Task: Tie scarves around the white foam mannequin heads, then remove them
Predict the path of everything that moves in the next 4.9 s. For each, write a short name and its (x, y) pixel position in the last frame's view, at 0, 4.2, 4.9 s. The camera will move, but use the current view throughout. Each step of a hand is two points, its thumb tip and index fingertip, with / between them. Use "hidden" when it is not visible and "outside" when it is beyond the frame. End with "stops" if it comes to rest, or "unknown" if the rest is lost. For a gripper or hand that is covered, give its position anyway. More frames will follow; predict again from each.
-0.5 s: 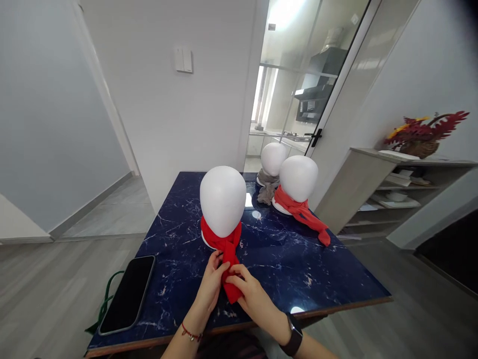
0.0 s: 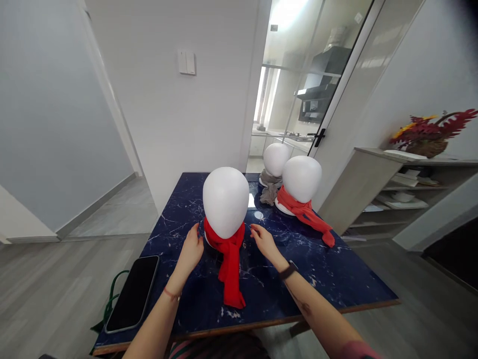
left hand: (202, 236)/(201, 224) (217, 234)/(215, 223) (206, 238)/(203, 228)

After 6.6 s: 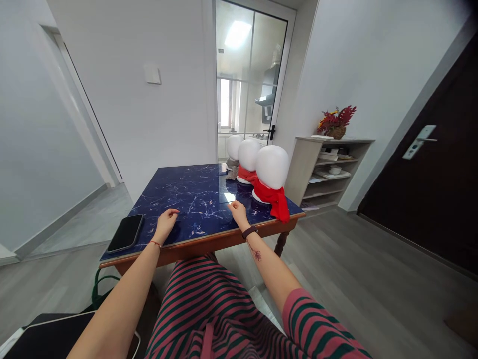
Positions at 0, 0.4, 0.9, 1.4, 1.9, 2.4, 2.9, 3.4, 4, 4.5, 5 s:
left hand: (176, 215)/(180, 213) (182, 214)/(181, 215) (181, 215)/(179, 215) (183, 214)/(180, 215) (182, 215)/(179, 216) (182, 216)/(178, 218) (178, 222)/(174, 228) (221, 200)/(218, 207) (227, 205)/(231, 209) (224, 203)/(228, 208) (224, 203)/(228, 208)
right hand: (229, 205)/(233, 210) (231, 205)/(233, 209) (231, 205)/(233, 209) (231, 205)/(234, 209) (231, 204)/(234, 209) (230, 204)/(233, 209) (227, 206)/(230, 211) (263, 204)/(263, 210) (287, 186)/(288, 195) (287, 191)/(289, 192) (284, 188)/(282, 190)

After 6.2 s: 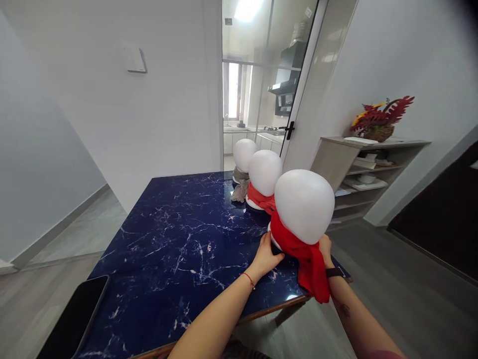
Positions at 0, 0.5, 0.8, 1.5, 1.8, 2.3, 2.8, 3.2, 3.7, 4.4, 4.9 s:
white foam mannequin head: (302, 209) (304, 207) (234, 193) (187, 189) stops
bright red scarf: (307, 254) (293, 261) (236, 248) (197, 231) (198, 232) (198, 228) (199, 232) (195, 222) (187, 225) (183, 194) (215, 219)
left hand: (285, 257)/(276, 230) (275, 249)/(267, 227) (223, 235)/(219, 221) (186, 220)/(182, 212) (188, 221)/(185, 210) (181, 222)/(179, 214) (184, 233)/(185, 228) (171, 226)/(174, 227) (156, 225)/(159, 219) (185, 234)/(184, 223) (185, 234)/(184, 222)

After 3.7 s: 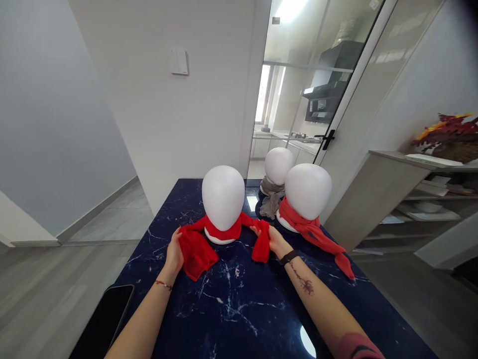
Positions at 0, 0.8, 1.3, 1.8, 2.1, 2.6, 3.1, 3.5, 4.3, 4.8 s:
bright red scarf: (213, 237) (217, 206) (245, 236) (208, 231) (207, 190) (248, 249) (194, 230) (186, 178) (230, 286) (261, 261)
left hand: (183, 232)/(185, 226) (211, 248)/(210, 235) (211, 248)/(211, 233) (211, 248)/(211, 234) (211, 248)/(212, 235) (211, 248)/(210, 234) (209, 248)/(209, 234) (193, 247)/(191, 229) unknown
right hand: (261, 220)/(258, 220) (235, 162)/(231, 167) (262, 261)/(261, 243) (231, 160)/(230, 158) (224, 146)/(221, 142) (261, 262)/(262, 240) (246, 174)/(244, 173) (196, 140)/(187, 134) (234, 287)/(235, 265) (264, 245)/(255, 249)

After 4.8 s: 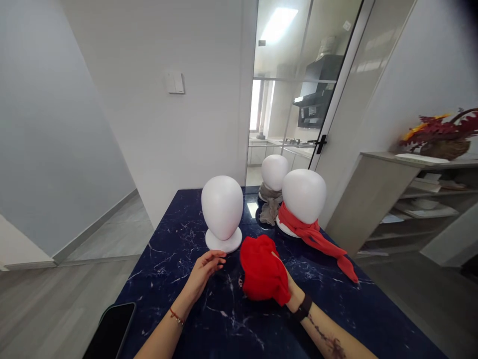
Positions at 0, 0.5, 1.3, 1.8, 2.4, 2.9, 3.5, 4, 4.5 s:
white foam mannequin head: (223, 209) (223, 209) (223, 209) (223, 208) (177, 181) (183, 180) stops
bright red scarf: (264, 269) (246, 288) (260, 272) (283, 269) (228, 202) (221, 203) stops
left hand: (223, 262)/(228, 253) (248, 298)/(246, 267) (223, 259)/(215, 242) (228, 231)/(215, 224) (187, 203)/(175, 197) (191, 198)/(179, 194) (189, 209)/(174, 205) (260, 261)/(258, 247) (256, 262)/(257, 251)
right hand: (266, 252)/(257, 256) (240, 280)/(238, 266) (258, 266)/(255, 253) (280, 269)/(282, 258) (226, 206)/(234, 194) (251, 274)/(244, 255) (262, 254)/(259, 249) (302, 227)/(318, 222) (317, 226)/(316, 226)

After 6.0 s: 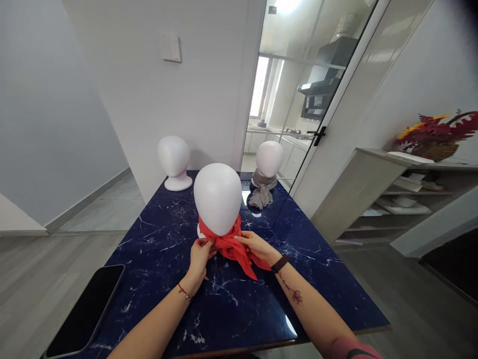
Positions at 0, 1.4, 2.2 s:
coral red scarf: (231, 246) (218, 239) (230, 235)
left hand: (214, 236)/(208, 238) (207, 241)/(195, 210) unknown
right hand: (235, 237)/(231, 238) (243, 193)/(242, 191) (256, 186)/(255, 195)

